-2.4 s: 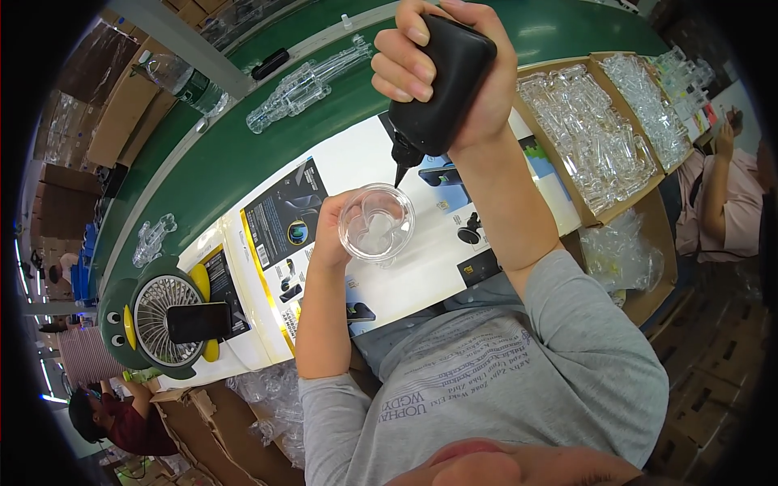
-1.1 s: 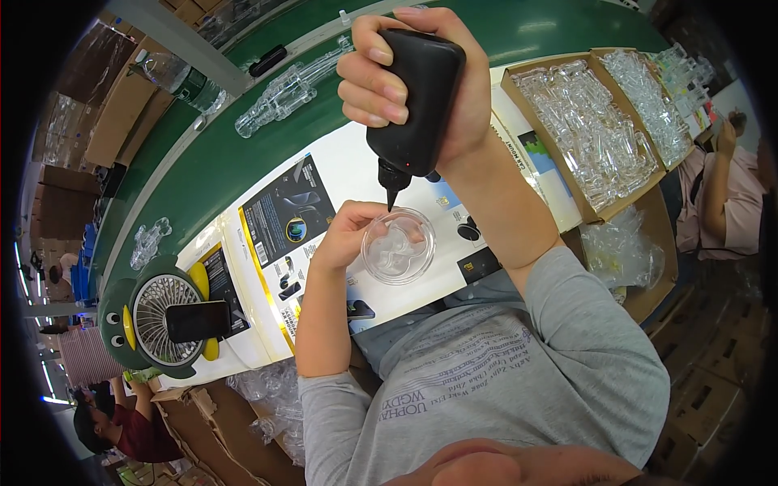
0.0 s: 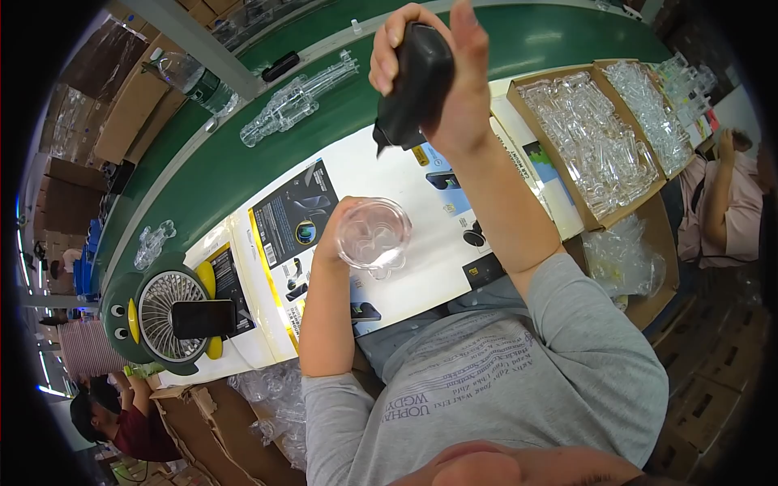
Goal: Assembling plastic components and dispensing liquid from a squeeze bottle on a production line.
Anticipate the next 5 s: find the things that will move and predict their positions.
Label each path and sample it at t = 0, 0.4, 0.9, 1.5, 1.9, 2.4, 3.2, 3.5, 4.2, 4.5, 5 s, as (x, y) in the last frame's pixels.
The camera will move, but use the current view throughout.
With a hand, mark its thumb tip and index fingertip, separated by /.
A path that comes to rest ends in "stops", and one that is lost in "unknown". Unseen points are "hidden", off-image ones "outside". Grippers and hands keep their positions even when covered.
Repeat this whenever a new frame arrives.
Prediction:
black squeeze bottle: (413, 85) (339, 140) (315, 164) stops
clear flared plastic tube: (373, 237) (292, 220) (266, 210) (297, 156) (455, 58) (421, 42) (337, 124) (322, 184) (320, 216) (319, 215) (330, 217)
clear plastic body with side tubes: hidden (426, 47) (426, 47) (426, 47) (426, 47) (393, 25) (187, 203) (176, 244) (167, 279) (167, 272) (172, 269)
left hand: (374, 217)/(393, 221) (250, 197)/(273, 185) (222, 204)/(235, 178) (289, 172)/(259, 154) (282, 173)/(262, 165) (298, 172)/(287, 158) (137, 222)/(146, 192) (116, 284)/(112, 239) (122, 316)/(102, 250) (121, 316)/(103, 251) (112, 294)/(111, 226)
right hand: (434, 12)/(401, 40) (334, 146)/(315, 144) (331, 189)/(292, 171) (308, 196)/(301, 170) (424, 48)/(416, 49) (401, 43)/(390, 46) (344, 206)/(324, 152) (343, 198)/(350, 179) (330, 219)/(353, 210) (329, 219)/(352, 207) (345, 236)/(345, 210)

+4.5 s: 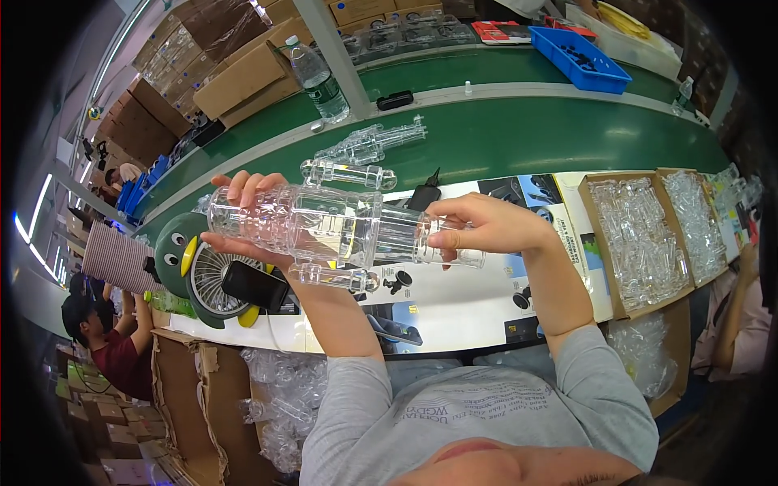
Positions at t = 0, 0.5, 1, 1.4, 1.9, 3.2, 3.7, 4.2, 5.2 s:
clear flared plastic tube: (419, 237) (420, 243) (419, 256) (425, 263) (438, 259) (447, 251) (450, 266) stops
clear plastic body with side tubes: (303, 222) (310, 221) (388, 209) (400, 210) (399, 176) (408, 193) (393, 184) (399, 183) (409, 179)
left hand: (200, 242)/(213, 181) (208, 219)/(234, 166) (420, 206)/(386, 135) (416, 180)/(383, 131) (374, 127)/(352, 108) (413, 162)/(371, 117) (375, 128)/(347, 114) (379, 126)/(353, 118) (390, 129)/(357, 116)
right hand: (430, 241)/(443, 241) (430, 261)/(431, 243) (420, 278)/(395, 246) (412, 282)/(406, 241) (428, 262)/(411, 237) (429, 256)/(436, 214) (431, 271)/(420, 243) (436, 270)/(423, 253) (444, 260)/(423, 253)

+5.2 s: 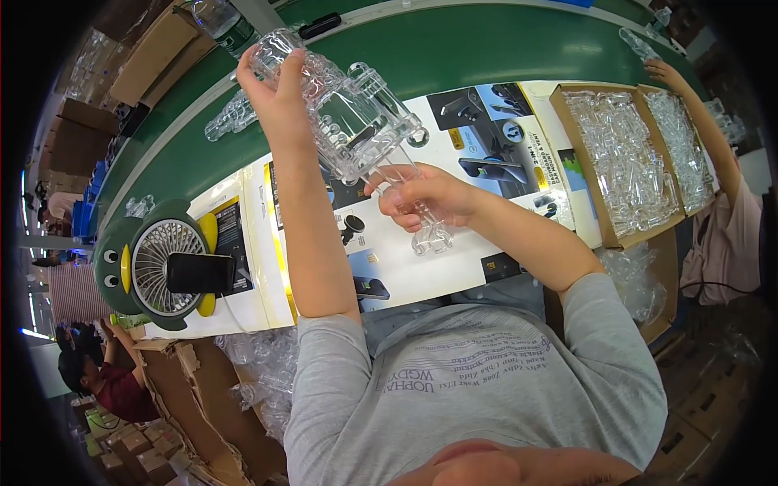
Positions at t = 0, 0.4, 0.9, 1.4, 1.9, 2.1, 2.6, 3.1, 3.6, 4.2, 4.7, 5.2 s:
black squeeze bottle: (362, 134) (362, 134) (362, 134) (362, 134) (362, 134) (362, 134) (362, 134) (358, 143) (335, 100) (444, 55) (446, 83) (442, 104)
clear flared plastic tube: (411, 203) (419, 188) (451, 101) (533, 34) (498, 38) (497, 32) (446, 48) stops
clear plastic body with side tubes: (336, 107) (336, 98) (357, 81) (474, 30) (445, 44) (447, 43) (384, 59) stops
clear flared plastic tube: hidden hidden hidden hidden hidden hidden hidden hidden (242, 355) (354, 153) (352, 147) (362, 165)
left hand: (300, 51)/(260, 48) (282, 51)/(261, 37) (249, 62)/(262, 50) (301, 57)/(277, 37) (328, 285)/(326, 236) (309, 390)/(313, 370) (277, 375)/(276, 366) (303, 394)/(289, 373) (270, 352)/(231, 335) (387, 160)/(350, 131) (386, 160)/(339, 132) (389, 169)/(362, 139)
right hand: (394, 199)/(369, 193) (388, 189)/(377, 166) (425, 125)/(431, 84) (530, 50)/(519, 25) (501, 53)/(489, 31) (508, 37)/(493, 18) (441, 62)/(397, 55) (386, 130)/(345, 142) (350, 109)/(319, 81) outside/(438, 7) (491, 11)/(449, 35) (488, 21)/(448, 61)

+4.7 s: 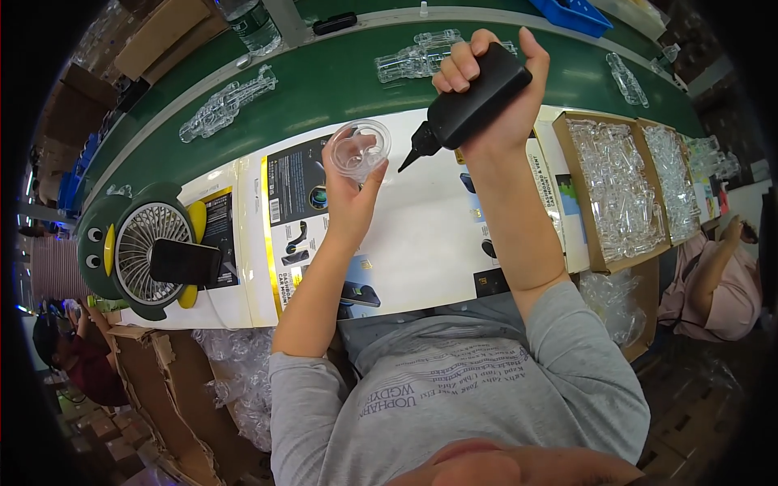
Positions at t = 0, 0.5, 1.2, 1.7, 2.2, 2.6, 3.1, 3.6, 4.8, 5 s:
black squeeze bottle: (475, 100) (478, 120) (473, 117) (477, 113) (483, 107) (490, 101) (498, 95) (509, 93) stops
clear flared plastic tube: (360, 149) (368, 169) (371, 172) (371, 176) (376, 177) (381, 178) (387, 173) (389, 168) (389, 186) (393, 199)
left hand: (393, 166)/(349, 133) (395, 176)/(372, 142) (398, 177)/(372, 145) (399, 179)/(374, 148) (401, 180)/(380, 151) (405, 187)/(384, 151) (408, 191)/(383, 149) (400, 190)/(374, 145) (379, 181)/(385, 160) (379, 189)/(391, 169)
right hand: (525, 38)/(484, 54) (529, 48)/(486, 80) (512, 41)/(474, 72) (516, 38)/(481, 68) (523, 36)/(488, 62) (530, 33)/(496, 59) (535, 30)/(504, 54) (545, 30)/(515, 53) (542, 28)/(524, 53) (537, 27)/(520, 55)

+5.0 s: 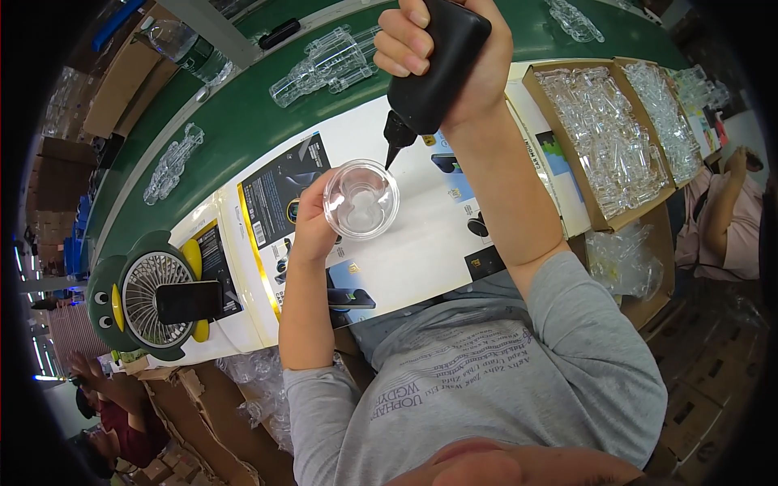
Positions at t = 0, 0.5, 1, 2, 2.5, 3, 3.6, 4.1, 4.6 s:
black squeeze bottle: (436, 69) (429, 74) (422, 81) (392, 113) (380, 129) (403, 94) (401, 131) (394, 120) (394, 120)
clear flared plastic tube: (361, 200) (372, 220) (376, 229) (396, 250) (401, 254) (392, 248) (354, 211) (357, 185) (577, 16)
clear plastic body with side tubes: (574, 21) (574, 21) (574, 21) (574, 21) (574, 21) (574, 21) (574, 21) (574, 21) (550, 13)
left hand: (344, 195)/(353, 171) (357, 220)/(369, 186) (357, 218)/(381, 194) (380, 235)/(395, 224) (382, 239)/(391, 233) (376, 236)/(399, 223) (340, 194)/(364, 189) (350, 195)/(339, 149) (309, 156)/(319, 138)
right hand: outside/(434, 18) outside/(421, 21) outside/(412, 25) (364, 8)/(364, 66) (345, 34)/(354, 102) outside/(378, 43) (363, 133)/(374, 128) (377, 216)/(351, 151) outside/(545, 5)

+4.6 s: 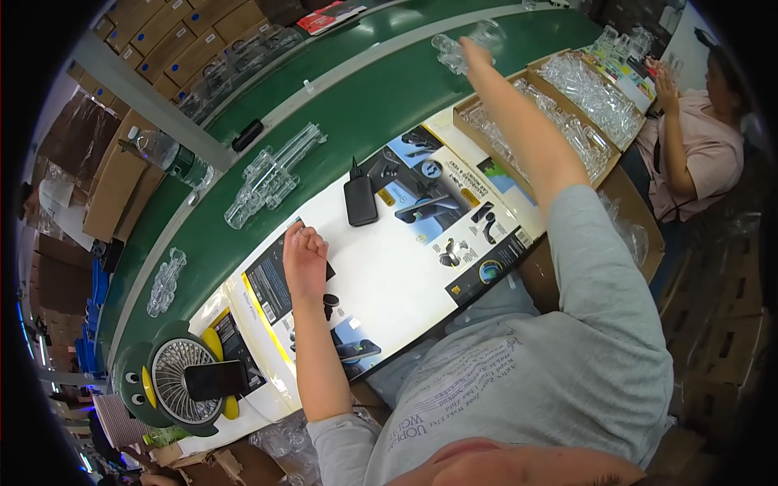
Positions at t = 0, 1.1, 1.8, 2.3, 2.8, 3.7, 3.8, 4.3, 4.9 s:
clear flared plastic tube: (479, 43) (340, 83) (294, 158) (298, 239) (305, 257) (304, 268) (303, 286) (308, 289) (328, 283)
clear plastic body with side tubes: (452, 53) (258, 115) (161, 286) (164, 316) (155, 323) (172, 356) (183, 374) (187, 358) (143, 277)
left hand: (293, 241)/(297, 225) (276, 220)/(281, 199) (150, 290)/(153, 257) (136, 355)/(123, 299) (141, 352)/(129, 284) (165, 421)/(118, 347) (180, 453)/(120, 373) (169, 444)/(121, 354) (141, 287)/(119, 262)
right hand: (447, 40)/(451, 45) (328, 93)/(320, 89) (310, 206)/(287, 155) (329, 268)/(291, 224) (331, 283)/(286, 238) (315, 275)/(274, 243) (318, 289)/(276, 261) (324, 299)/(286, 269) (302, 290)/(272, 292)

